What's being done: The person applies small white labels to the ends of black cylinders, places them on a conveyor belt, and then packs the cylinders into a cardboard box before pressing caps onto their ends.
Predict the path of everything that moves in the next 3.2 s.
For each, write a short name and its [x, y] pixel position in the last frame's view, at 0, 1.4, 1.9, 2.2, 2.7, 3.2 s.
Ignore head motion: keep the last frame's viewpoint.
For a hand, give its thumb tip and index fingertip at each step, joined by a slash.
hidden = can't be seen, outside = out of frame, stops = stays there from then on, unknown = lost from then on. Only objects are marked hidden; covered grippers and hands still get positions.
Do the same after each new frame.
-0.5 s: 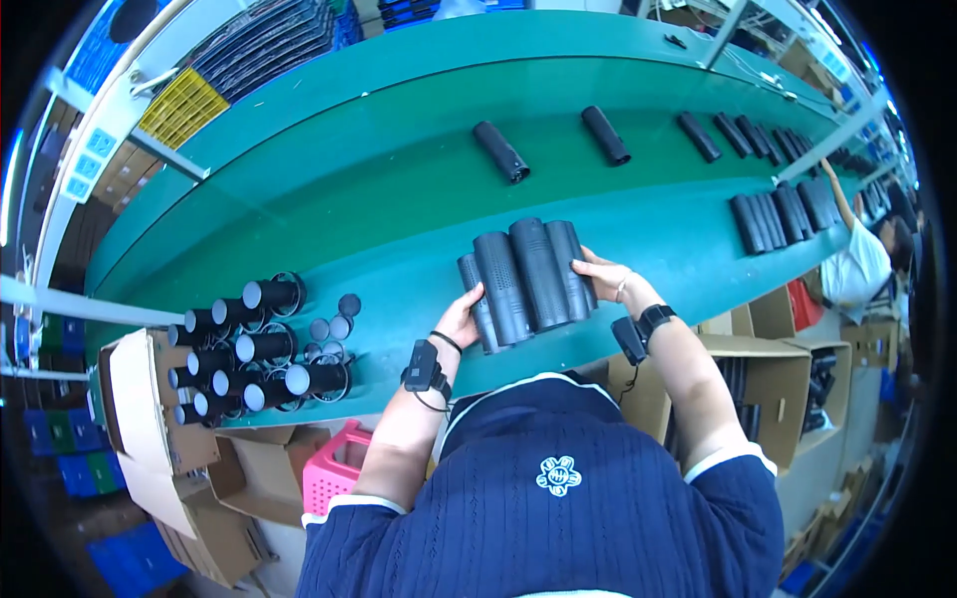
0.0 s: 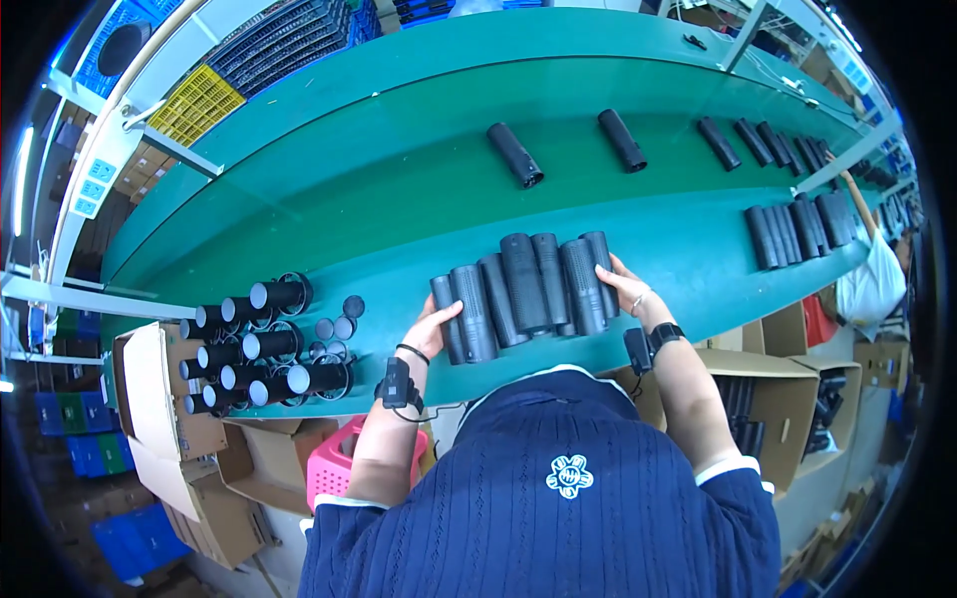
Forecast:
bunch of black cylinders: [525, 295] [553, 283] stops
left hand: [459, 304]/[452, 285] [451, 303]/[398, 279] [445, 295]/[406, 277] [511, 281]/[492, 253] [696, 338]/[683, 314] [677, 365]/[665, 336]
right hand: [596, 269]/[598, 253] [618, 280]/[644, 252] [666, 220]/[667, 219] [676, 199]/[658, 202] [641, 207]/[642, 209] [638, 280]/[640, 281]

